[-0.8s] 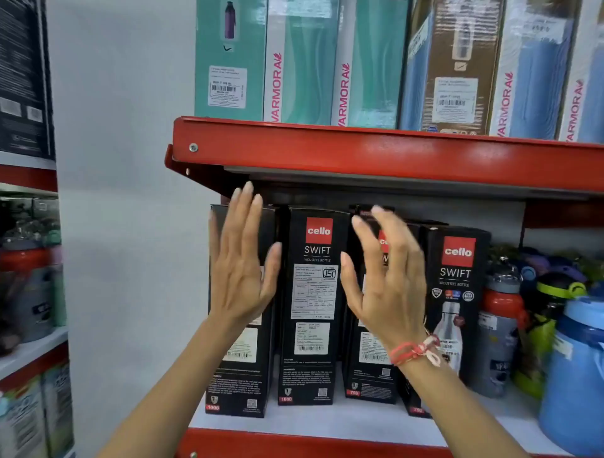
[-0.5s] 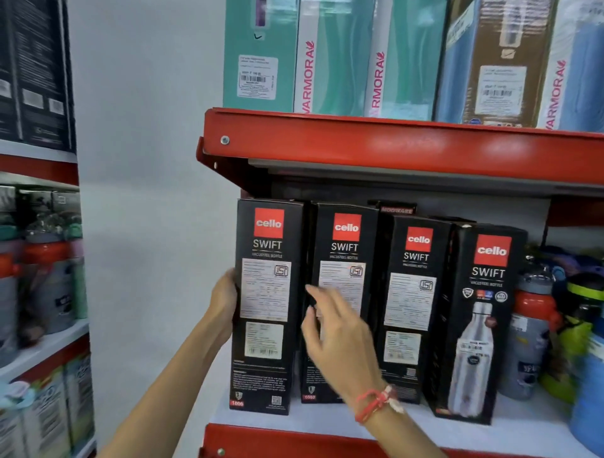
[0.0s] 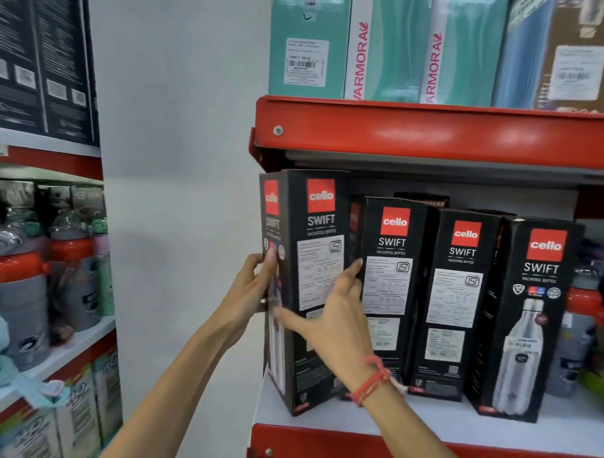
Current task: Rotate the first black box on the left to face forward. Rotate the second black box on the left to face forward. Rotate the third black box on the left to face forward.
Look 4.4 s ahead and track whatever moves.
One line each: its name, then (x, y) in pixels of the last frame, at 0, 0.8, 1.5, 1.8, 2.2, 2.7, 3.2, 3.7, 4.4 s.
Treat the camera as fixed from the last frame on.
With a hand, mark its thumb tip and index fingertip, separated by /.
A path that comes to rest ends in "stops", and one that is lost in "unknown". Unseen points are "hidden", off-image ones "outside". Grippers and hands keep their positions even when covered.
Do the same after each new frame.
black Cello Swift bottle box: (385, 297) (385, 297) (399, 305) (384, 310) (381, 295) stops
shorter black Cello Swift bottle box: (453, 304) (453, 304) (453, 304) (453, 304) (453, 304) (454, 303) (462, 312) (463, 315) (447, 303)
left hand: (276, 250)/(286, 261) (295, 293)/(275, 254) (400, 308)/(352, 259) (388, 324)/(347, 260) (376, 301)/(346, 254) (369, 298)/(348, 260) (425, 315)/(414, 284) (485, 352)/(446, 292) (441, 325)/(413, 277)
right hand: (271, 309)/(358, 253) (339, 280)/(354, 258) (402, 318)/(445, 252) (406, 325)/(422, 250) (396, 300)/(422, 235) (441, 290)/(467, 265) (434, 329)/(508, 282) (506, 351)/(527, 259) (470, 309)/(513, 249)

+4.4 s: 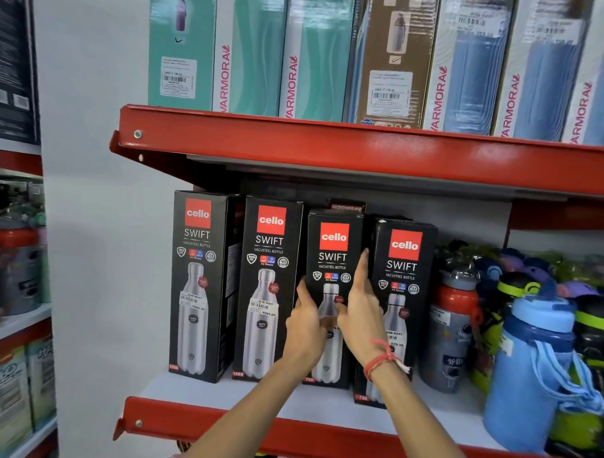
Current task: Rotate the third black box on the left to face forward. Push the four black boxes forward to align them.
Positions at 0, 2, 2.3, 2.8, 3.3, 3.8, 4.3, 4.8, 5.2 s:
black Cello Swift bottle box: (201, 285) (175, 299) stops
black Cello Swift bottle box: (267, 289) (267, 289) (267, 289) (266, 286) (259, 300) stops
shorter black Cello Swift bottle box: (330, 297) (333, 298) (333, 298) (333, 298) (333, 298) (333, 298) (333, 298) (335, 303) (331, 323)
left hand: (323, 317)/(302, 273) (114, 344)/(127, 311) (200, 357)/(195, 310) (237, 329)/(236, 324) (204, 354)/(222, 338) (203, 362)/(216, 344) (313, 364)/(317, 337) (310, 339)/(303, 330) (301, 372)/(300, 353)
right hand: (341, 302)/(370, 247) (198, 355)/(223, 324) (267, 345)/(281, 328) (276, 330)/(289, 317) (276, 368)/(285, 338) (277, 378)/(282, 344) (338, 354)/(347, 336) (345, 349)/(358, 334) (348, 383)/(354, 358)

